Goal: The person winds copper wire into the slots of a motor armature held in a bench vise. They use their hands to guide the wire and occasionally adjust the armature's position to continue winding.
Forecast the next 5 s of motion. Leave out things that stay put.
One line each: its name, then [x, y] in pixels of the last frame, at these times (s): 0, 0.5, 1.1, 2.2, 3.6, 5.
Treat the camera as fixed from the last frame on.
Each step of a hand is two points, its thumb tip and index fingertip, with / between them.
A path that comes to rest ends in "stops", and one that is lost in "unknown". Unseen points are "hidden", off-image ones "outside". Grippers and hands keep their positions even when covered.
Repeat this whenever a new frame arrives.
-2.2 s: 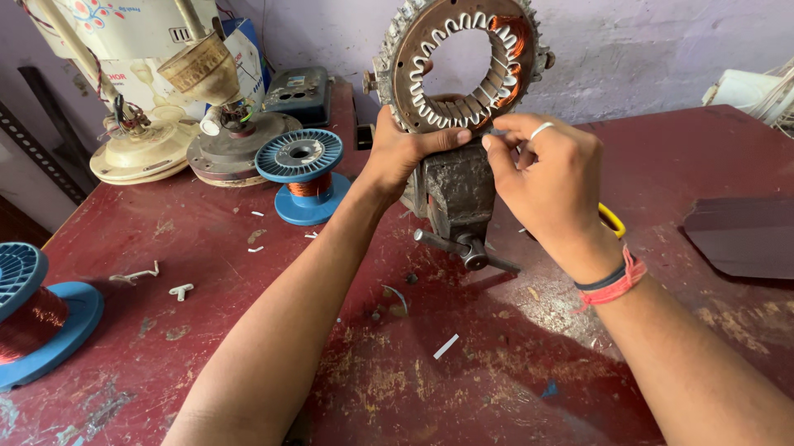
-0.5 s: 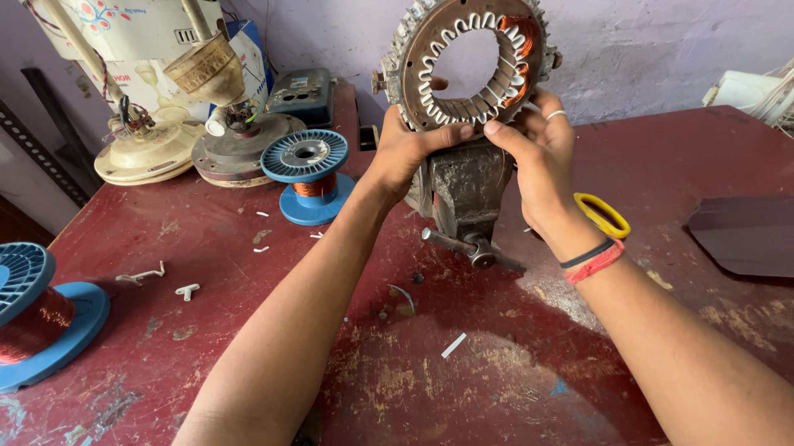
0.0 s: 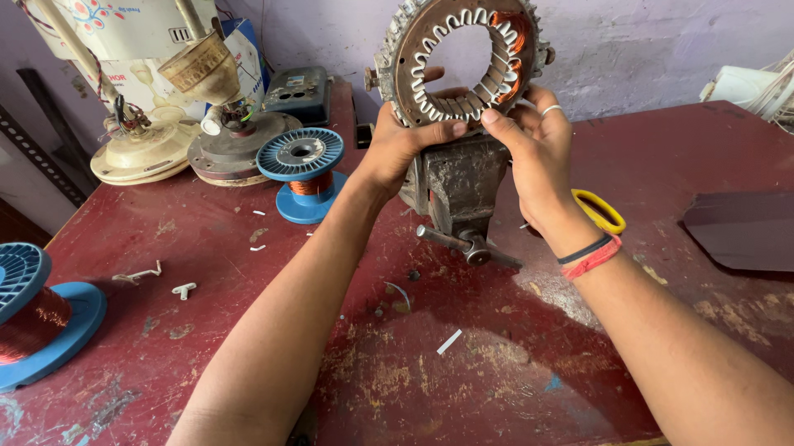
thin copper wire strand: [488, 107] [490, 121] [493, 164] [495, 125] [448, 188] [490, 104]
left hand: [460, 130]/[444, 76] [458, 131]/[443, 73] [460, 131]/[445, 77] [454, 143]/[442, 76] [454, 148]/[505, 121] outside/[300, 7]
right hand: [490, 113]/[505, 85] [492, 130]/[502, 135] [493, 222]/[506, 220] [500, 139]/[508, 144] [446, 224]/[438, 222] [499, 132]/[499, 101]

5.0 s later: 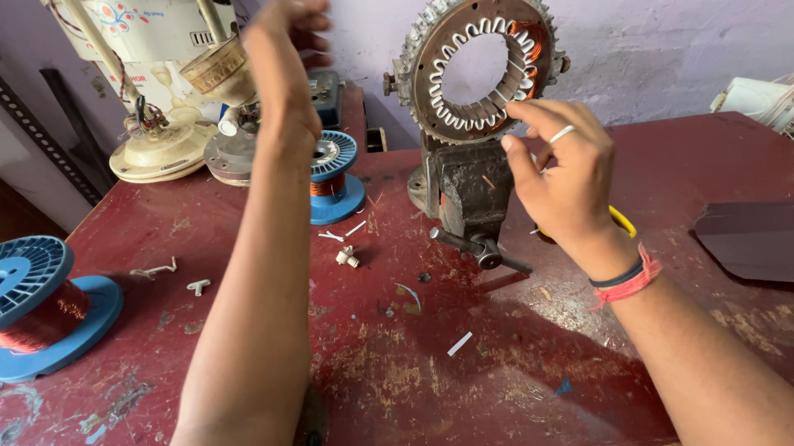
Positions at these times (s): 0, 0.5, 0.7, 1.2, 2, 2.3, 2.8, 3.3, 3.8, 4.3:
thin copper wire strand: [504, 109] [495, 108] [485, 115] [477, 113] [484, 126] [484, 125] [471, 123] [467, 125] [511, 108] [486, 104]
left hand: [295, 3]/[320, 12] [379, 26]/[459, 43] [379, 25]/[459, 45] [376, 25]/[456, 46] [386, 27]/[463, 48] [390, 28]/[465, 50] [380, 23]/[461, 49] [384, 24]/[460, 47] [391, 26]/[458, 45] [376, 21]/[455, 49]
right hand: [512, 136]/[513, 107] [499, 124]/[504, 107] [493, 122]/[496, 116] [487, 122]/[479, 103] [488, 142]/[491, 119] [496, 136]/[494, 125] [478, 132]/[480, 126] [475, 131]/[479, 129] [530, 110]/[524, 113] [517, 124]/[490, 98]

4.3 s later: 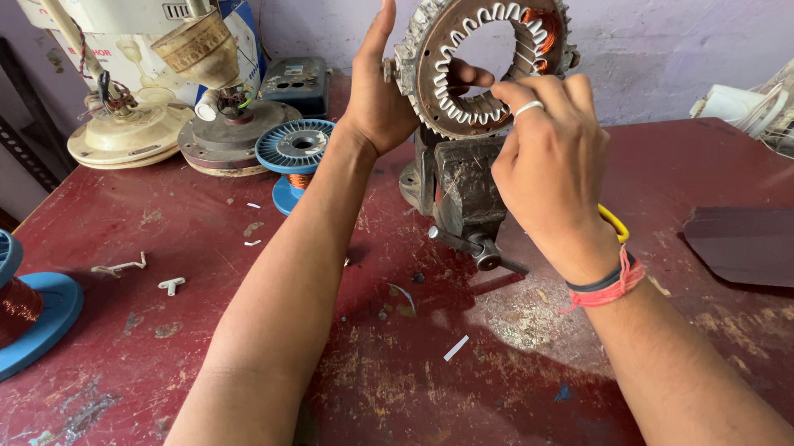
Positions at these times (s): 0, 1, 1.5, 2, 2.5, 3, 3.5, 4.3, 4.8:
thin copper wire strand: [496, 99] [496, 124] [477, 120] [477, 127] [495, 132] [506, 115] [486, 121] [478, 125] [478, 127]
left hand: [382, 2]/[465, 39] [398, 8]/[470, 35] [394, 4]/[472, 34] [399, 10]/[463, 45] [398, 19]/[459, 43] stops
right hand: [528, 123]/[502, 93] [514, 136]/[506, 133] [482, 126]/[488, 126] [482, 132]/[490, 134] [503, 140]/[504, 136] [518, 123]/[514, 117] [491, 131]/[497, 120] [485, 132]/[487, 127] [485, 133]/[488, 130]

